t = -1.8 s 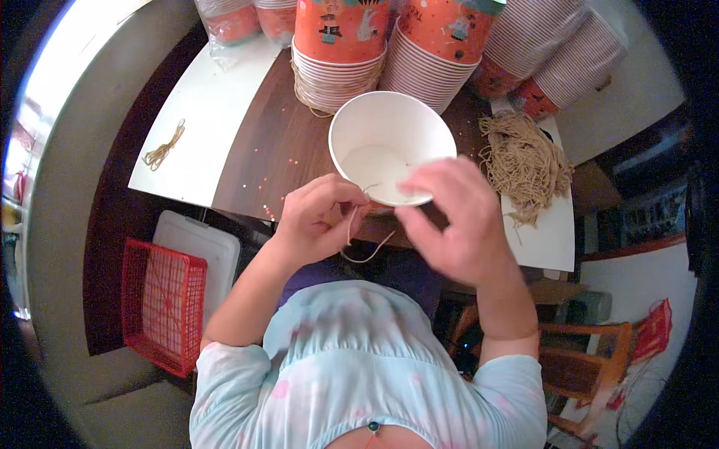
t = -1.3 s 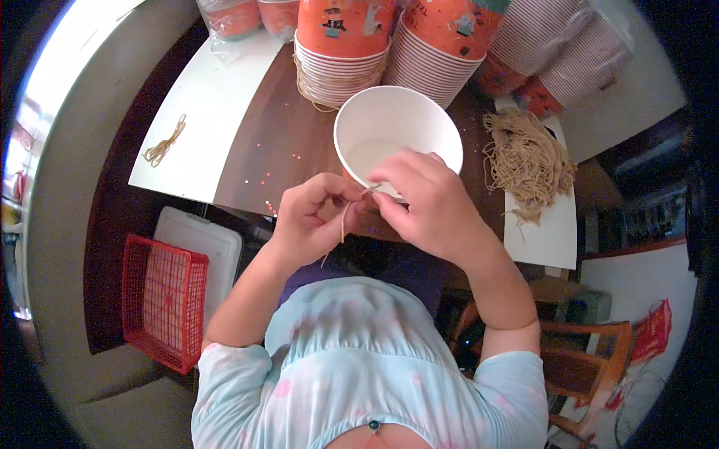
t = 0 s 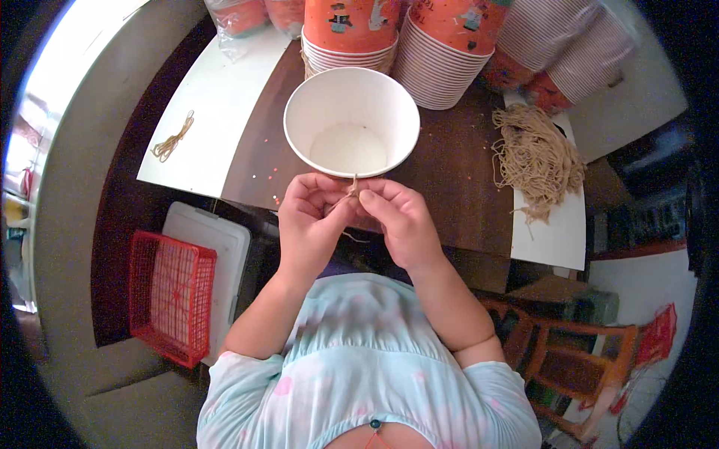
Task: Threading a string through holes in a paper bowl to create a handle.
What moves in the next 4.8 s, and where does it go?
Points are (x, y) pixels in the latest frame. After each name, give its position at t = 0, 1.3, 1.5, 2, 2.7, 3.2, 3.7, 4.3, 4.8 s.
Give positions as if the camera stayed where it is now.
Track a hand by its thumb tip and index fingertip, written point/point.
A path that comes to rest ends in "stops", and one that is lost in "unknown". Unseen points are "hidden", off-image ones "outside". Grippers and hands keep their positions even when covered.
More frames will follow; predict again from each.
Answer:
orange paper bucket with white inside: (352, 125) (350, 128) (352, 128) (345, 125) (382, 135) (441, 134) (441, 134) (441, 134) (423, 154)
piece of tan twine: (353, 196) (363, 187) (365, 184) (355, 188) (371, 215) (419, 194) (425, 161) (437, 208) (429, 225)
left hand: (349, 198)/(333, 185) (345, 195)/(342, 189) (342, 194)/(341, 188) (349, 211)/(350, 212) (335, 246)/(339, 251) (382, 164)/(367, 185) (388, 167)/(390, 180) (412, 169)/(406, 174) (377, 116)/(392, 105)
right hand: (363, 193)/(351, 191) (388, 182)/(381, 180) (391, 182)/(400, 174) (392, 187)/(402, 166) (414, 185)/(416, 181) (433, 214)/(421, 129) (450, 160)/(449, 160) (433, 171)/(433, 164) (465, 130)/(465, 128)

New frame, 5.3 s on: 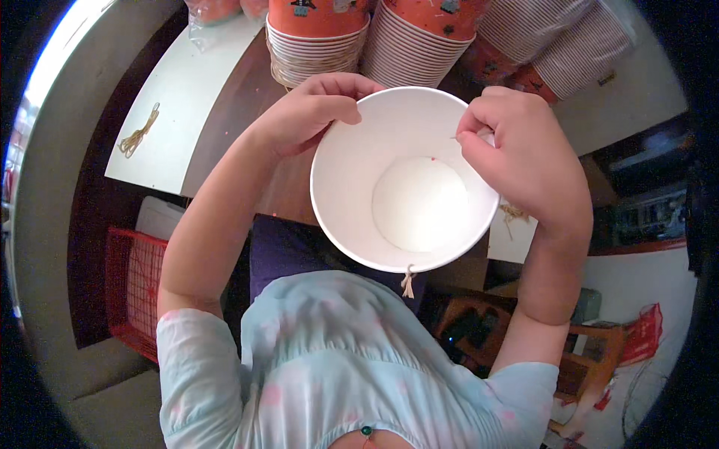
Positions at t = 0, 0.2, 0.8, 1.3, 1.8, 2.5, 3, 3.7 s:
orange paper bucket with white inside: (404, 180) (402, 192) (391, 195) (398, 187) (393, 190) (404, 179) (387, 141) (375, 148)
piece of tan twine: (408, 280) (415, 296) (414, 288) (461, 226) (448, 157) (345, 150) (429, 119) (341, 172)
left hand: (354, 117)/(386, 96) (357, 124)/(386, 103) (378, 127)/(364, 120) (347, 149)/(347, 138) (329, 141)/(340, 141) (338, 158)/(339, 153) (326, 182)/(329, 187) (332, 192)/(333, 185)
right hand: (472, 131)/(473, 130) (471, 143)/(471, 139) (450, 143)/(451, 139) (408, 124)/(408, 118) (358, 149)/(363, 153) (354, 150)/(359, 156) (401, 202)/(410, 184) (376, 161)/(384, 143)

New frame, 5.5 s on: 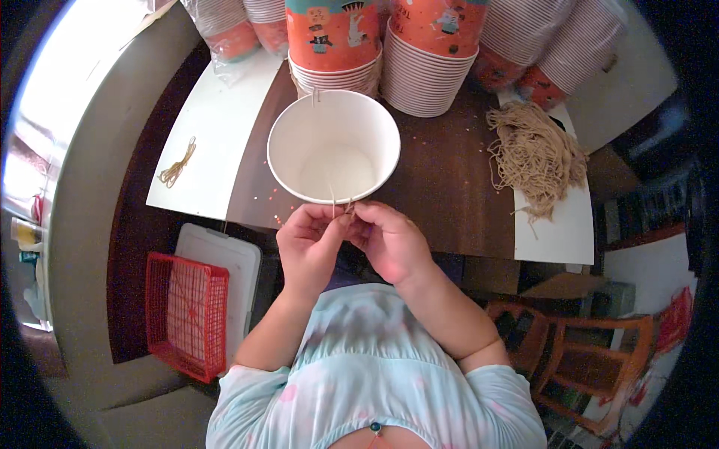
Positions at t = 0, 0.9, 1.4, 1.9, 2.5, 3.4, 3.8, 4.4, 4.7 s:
orange paper bucket with white inside: (334, 148) (348, 146) (344, 143) (368, 138) (374, 133) outside (332, 20) stops
orange paper bucket with white inside: (438, 24) (438, 24) (438, 24) (438, 24) (438, 24) (438, 24) (438, 24) outside outside
piece of tan twine: (334, 200) (352, 182) (348, 183) (358, 195) (369, 137) outside hidden hidden hidden
left hand: (343, 216)/(339, 212) (349, 221)/(347, 212) (343, 210)/(340, 210) (356, 211)/(353, 208) (343, 233)/(335, 230) outside (326, 51)/(279, 25) (450, 54)/(393, 8) (412, 54)/(388, 24)
right hand: (364, 204)/(351, 204) (370, 203)/(357, 205) (375, 197)/(360, 200) (366, 216)/(369, 195) (367, 208)/(367, 192) (376, 9)/outside (379, 40)/(382, 19) outside (594, 13)/(579, 6)

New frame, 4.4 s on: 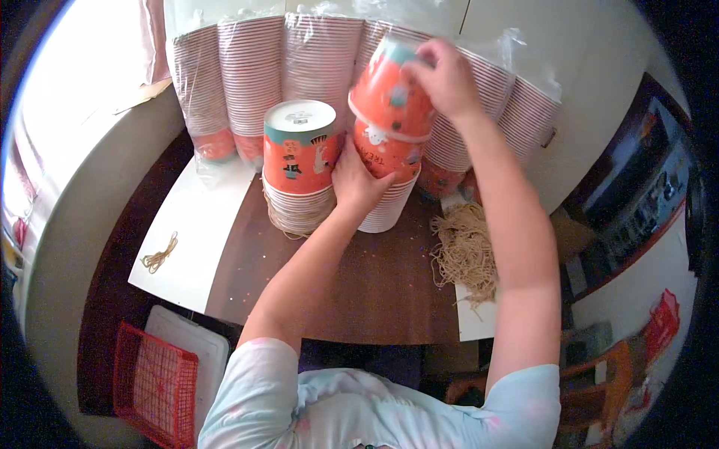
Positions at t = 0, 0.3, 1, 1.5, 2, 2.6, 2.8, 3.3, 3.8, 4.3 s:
orange paper bucket with white inside: (393, 90) (436, 99) (347, 277) (356, 281) (356, 281) (356, 281) (356, 281) (356, 281) (360, 280) (367, 274)
piece of tan twine: hidden hidden (431, 272) (430, 260) (428, 263) (372, 246) (359, 247) (342, 247) (333, 246) (394, 246)
left hand: (392, 175)/(346, 135) (358, 184)/(340, 155) (306, 250)/(312, 244) (310, 249)/(307, 234) (409, 286)/(416, 263) (362, 254)/(351, 252) (352, 250)/(346, 251) (336, 253)/(332, 250) (314, 248)/(319, 244) (318, 255)/(325, 251)
right hand: (408, 63)/(423, 53) (508, 121)/(497, 116) (432, 286)/(432, 282) (427, 272)/(433, 272) (447, 269)/(447, 268) (370, 261)/(372, 243) (365, 254)/(371, 243) (347, 252)/(348, 244) (335, 251)/(338, 254) (329, 251)/(332, 253)

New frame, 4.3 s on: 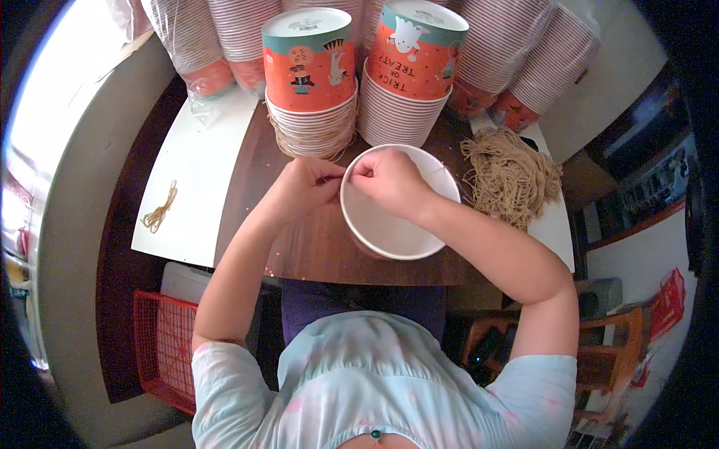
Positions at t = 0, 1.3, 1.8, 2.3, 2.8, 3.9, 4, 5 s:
orange paper bucket with white inside: (399, 204) (368, 177) (364, 176) (347, 178) (320, 179) (328, 182) stops
piece of tan twine: (433, 173) (387, 251) (379, 279) (353, 276) (345, 279) (349, 280) (349, 280) (340, 247)
left hand: (343, 183)/(351, 179) (362, 245)/(363, 230) (355, 245)/(354, 231) (344, 240)/(327, 238) (327, 240)/(307, 236) (341, 252)/(335, 245) (340, 252)/(335, 245) (338, 259)/(340, 257)
right hand: (356, 179)/(359, 181) (357, 274)/(356, 262) (373, 230)/(373, 222) (358, 245)/(356, 234) (339, 240)/(331, 236) (352, 238)/(341, 236) (352, 238)/(341, 236) (364, 229)/(370, 219)

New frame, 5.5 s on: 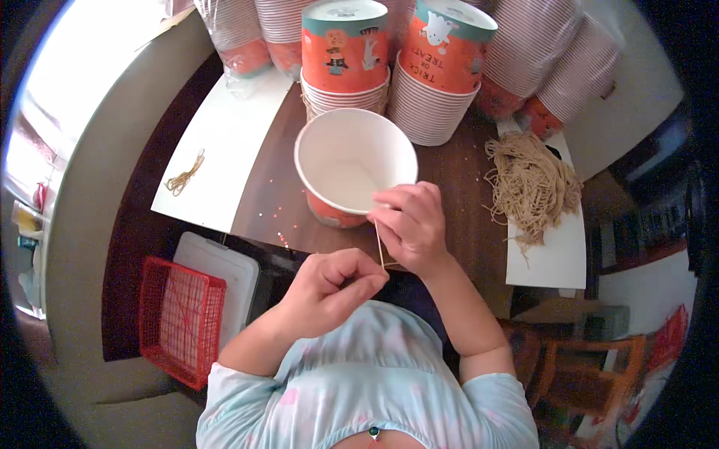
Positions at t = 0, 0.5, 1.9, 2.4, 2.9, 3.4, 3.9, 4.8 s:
orange paper bucket with white inside: (354, 165) (410, 180) (416, 184) (416, 184) (416, 184) (430, 207) (438, 210) (438, 210)
piece of tan twine: (380, 249) (353, 217) (448, 231) (446, 223) (477, 253) (475, 259) (400, 183) (401, 195)
left hand: (375, 282)/(374, 282) (263, 208)/(260, 223) (390, 164)/(380, 182) (382, 135)/(374, 121) (372, 180)/(379, 172) (375, 174)/(385, 168) (372, 188)/(379, 180) (394, 193)/(393, 203)
right hand: (376, 221)/(376, 214) (453, 234)/(444, 204) (420, 165)/(420, 131) (406, 144)/(406, 144) (403, 178)/(407, 183) (395, 174)/(398, 182) (404, 186)/(408, 191) (411, 203)/(413, 196)

